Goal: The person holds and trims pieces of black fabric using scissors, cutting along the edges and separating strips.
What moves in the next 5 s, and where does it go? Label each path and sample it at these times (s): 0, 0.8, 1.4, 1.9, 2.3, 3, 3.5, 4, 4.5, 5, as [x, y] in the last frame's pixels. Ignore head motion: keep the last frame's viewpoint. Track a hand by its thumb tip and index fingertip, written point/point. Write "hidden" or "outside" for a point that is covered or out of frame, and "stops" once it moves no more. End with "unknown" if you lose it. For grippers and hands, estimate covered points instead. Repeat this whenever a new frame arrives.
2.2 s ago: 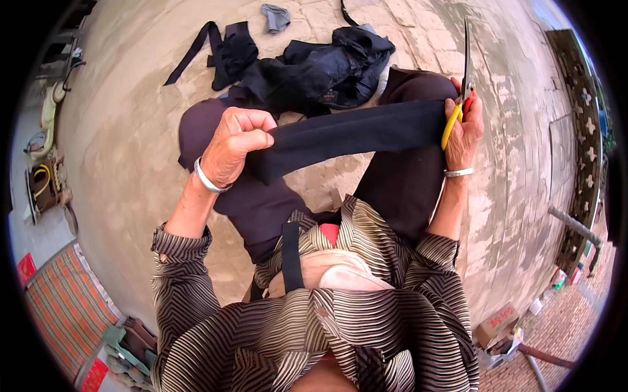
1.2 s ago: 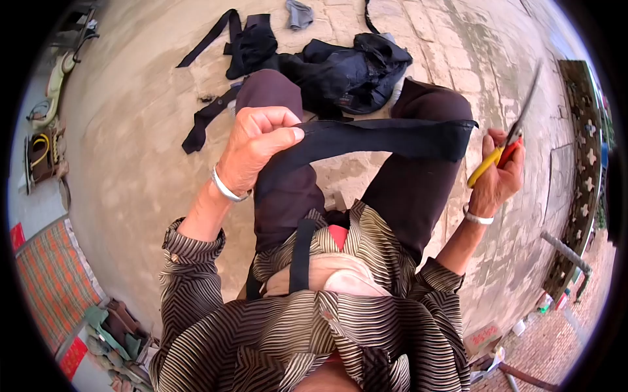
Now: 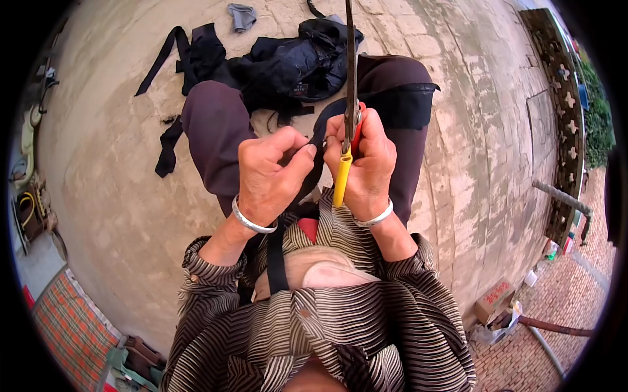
scissors with red and yellow handles: [351, 113] [356, 149] [302, 117] [338, 92] [322, 98] [350, 82] [328, 88] [295, 103] [290, 100] [310, 66]
long wide black fabric strip: [326, 118] [312, 138] [292, 156] [312, 160] [305, 161] [278, 144] [271, 138] [260, 139] [266, 145] [271, 145]
left hand: [308, 148]/[301, 152] [278, 138]/[281, 149] [295, 161]/[292, 158] [301, 170]/[293, 169] [288, 140]/[288, 142] [218, 144]/[226, 146] [205, 141]/[211, 138] [232, 128]/[232, 126] [254, 132]/[252, 126] [253, 137]/[253, 135]
right hand: [332, 138]/[338, 129] [356, 170]/[360, 160] [306, 142]/[304, 113] [312, 136]/[322, 124] [303, 133]/[311, 122] [317, 124]/[326, 112] [306, 132]/[313, 116] [271, 133]/[282, 90] [269, 120]/[284, 111] [272, 122]/[287, 110]

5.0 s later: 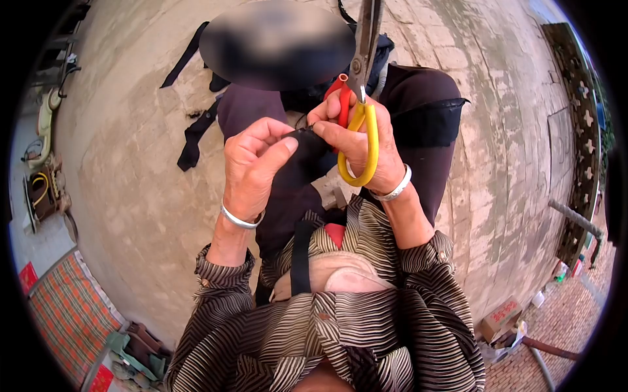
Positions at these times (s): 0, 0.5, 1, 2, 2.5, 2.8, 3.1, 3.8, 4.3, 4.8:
scissors with red and yellow handles: [359, 76] [373, 89] [351, 100] [373, 99] [356, 106] [414, 87] [406, 92] [416, 93] [422, 93] [416, 102]
long wide black fabric strip: [314, 152] [320, 156] [323, 158] [432, 122] [432, 123] [337, 128] [344, 126] [351, 154] stops
left hand: [295, 142]/[295, 140] [307, 134]/[304, 132] [316, 140]/[309, 141] [323, 131]/[319, 127] [326, 137]/[324, 134] [313, 128]/[309, 125] [339, 137]/[339, 119] [342, 128]/[340, 115] [342, 133]/[340, 118] [340, 129]/[342, 125]
right hand: [317, 129]/[333, 118] [323, 128]/[341, 107] [327, 129]/[338, 116] [334, 126]/[353, 106] [345, 122]/[359, 103] [365, 118]/[375, 112] [353, 129]/[370, 115] [355, 130]/[373, 119] [359, 127]/[374, 118] [357, 129]/[377, 114]

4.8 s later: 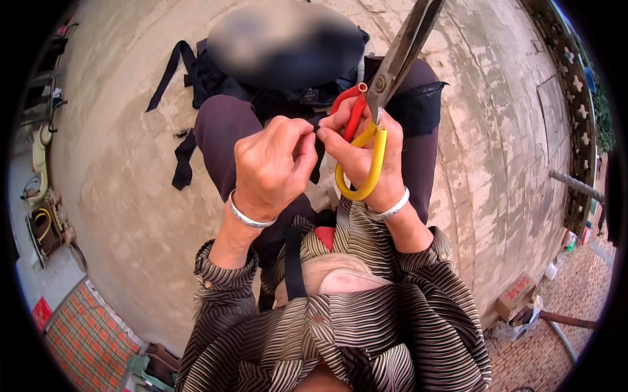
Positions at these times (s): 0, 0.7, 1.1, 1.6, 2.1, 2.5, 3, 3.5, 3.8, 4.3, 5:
scissors with red and yellow handles: [379, 93] [374, 93] [392, 81] [377, 88] [368, 100] [361, 102] [395, 82] [378, 88] [378, 92] [358, 101] [392, 82]
long wide black fabric strip: [318, 157] [319, 151] [320, 153] [319, 158] [319, 160] [323, 171] [324, 154] [318, 158] [319, 160] [324, 168] [323, 149]
left hand: [305, 134]/[304, 130] [284, 133]/[283, 133] [178, 178]/[177, 174] [297, 144]/[295, 132] [307, 142]/[306, 135] [298, 142]/[298, 141] [184, 183]/[180, 180] [290, 146]/[290, 132] [303, 140]/[302, 131] [293, 139]/[296, 137] [305, 188]/[291, 125]
right hand: [322, 132]/[340, 113] [332, 128]/[351, 119] [335, 127]/[351, 117] [319, 135]/[336, 123] [323, 132]/[338, 115] [320, 140]/[332, 122] [335, 127]/[345, 119] [316, 135]/[331, 126] [321, 135]/[334, 123] [322, 136]/[334, 124] [329, 124]/[339, 121]

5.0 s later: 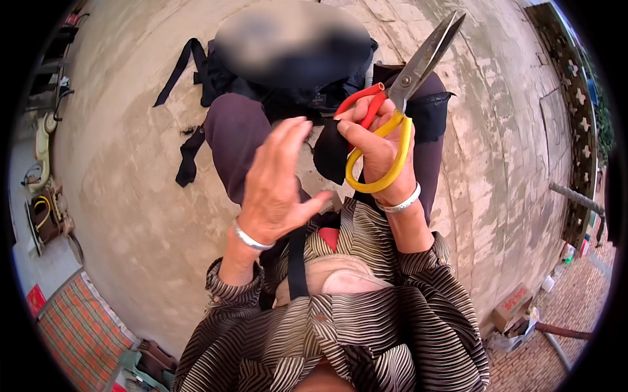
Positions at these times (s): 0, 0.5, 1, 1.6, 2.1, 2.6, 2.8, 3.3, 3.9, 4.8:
scissors with red and yellow handles: [403, 88] [394, 94] [340, 112] [314, 115] [362, 86] [415, 83] [478, 96] [441, 157] [463, 139] [450, 78]
long wide black fabric strip: [331, 152] [326, 144] [311, 152] [378, 123] [323, 138] [323, 137] [319, 135] [313, 138] [335, 130] [330, 132]
left hand: [315, 187]/[307, 124] [305, 135]/[303, 112] [295, 132]/[294, 127] [295, 131]/[293, 126] [251, 130]/[250, 123] [208, 132]/[207, 128] [207, 132]/[207, 130] [203, 139]/[204, 136] [202, 146]/[195, 139] [300, 132]/[306, 115]
right hand: [343, 125]/[352, 123] [359, 120]/[369, 105] [316, 141]/[330, 104] [320, 144]/[326, 111] [342, 127]/[347, 113] [383, 96]/[390, 87] [449, 103]/[453, 110] [429, 164]/[427, 168] [444, 145]/[444, 148] [433, 90]/[439, 73]

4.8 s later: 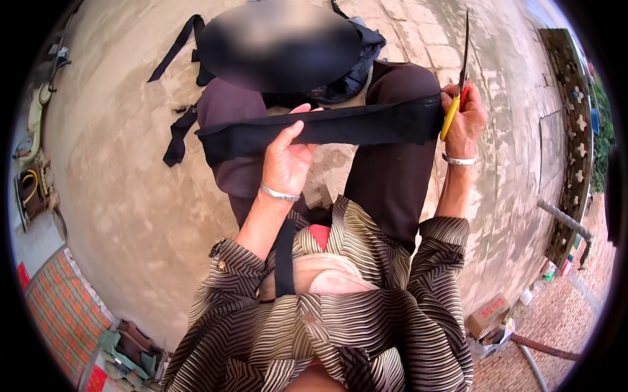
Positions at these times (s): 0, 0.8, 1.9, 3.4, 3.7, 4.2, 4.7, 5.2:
scissors with red and yellow handles: [461, 88] [489, 92] [506, 76] [345, 133] [346, 129] [353, 140] [371, 201] [362, 218]
long wide black fabric strip: [329, 125] [352, 121] [313, 98] [263, 140] [266, 144] [262, 138] [266, 136] [270, 122]
left hand: [300, 123]/[308, 106] [332, 128]/[339, 95] [227, 100]/[244, 86] [290, 170]/[297, 170] [287, 184]/[281, 161] [288, 193]/[275, 154] [280, 179]/[260, 131] [284, 175]/[247, 118]
right hand: [442, 97]/[451, 81] [458, 98]/[464, 97] [454, 95]/[460, 84] [321, 164]/[331, 156] [312, 175]/[328, 166] [312, 177]/[327, 171] [361, 233]/[377, 226] [363, 260]/[375, 238]

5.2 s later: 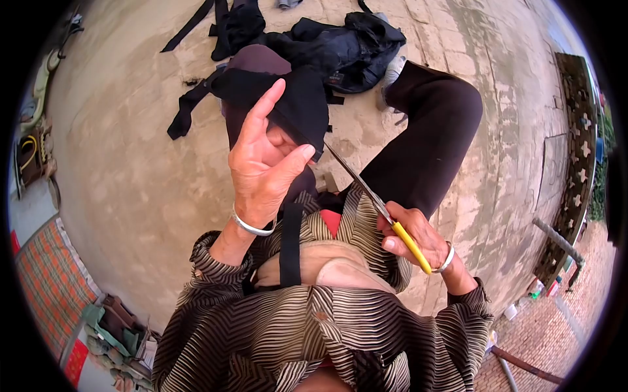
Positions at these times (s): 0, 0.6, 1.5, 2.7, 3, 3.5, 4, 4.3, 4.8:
scissors with red and yellow handles: [379, 205] [362, 193] [357, 196] [349, 191] [348, 189] [346, 193] [335, 189] stops
long wide black fabric strip: [294, 98] [299, 101] [299, 96] [292, 96] [293, 94] [278, 96] [269, 99] [266, 100] [262, 100]
left hand: [311, 148]/[279, 85] [316, 154]/[284, 90] [317, 160]/[285, 85] [319, 168]/[278, 87] [319, 167]/[279, 88] [298, 156]/[270, 94] [295, 164]/[259, 90] [291, 165]/[251, 90] [284, 156]/[252, 93]
right hand: [379, 246]/[387, 227] [374, 242]/[373, 222] [360, 241]/[366, 213] [341, 236]/[353, 206] [341, 229]/[356, 212] [339, 224]/[357, 213] [334, 242]/[344, 207] [332, 233]/[345, 209] [327, 217]/[347, 213]

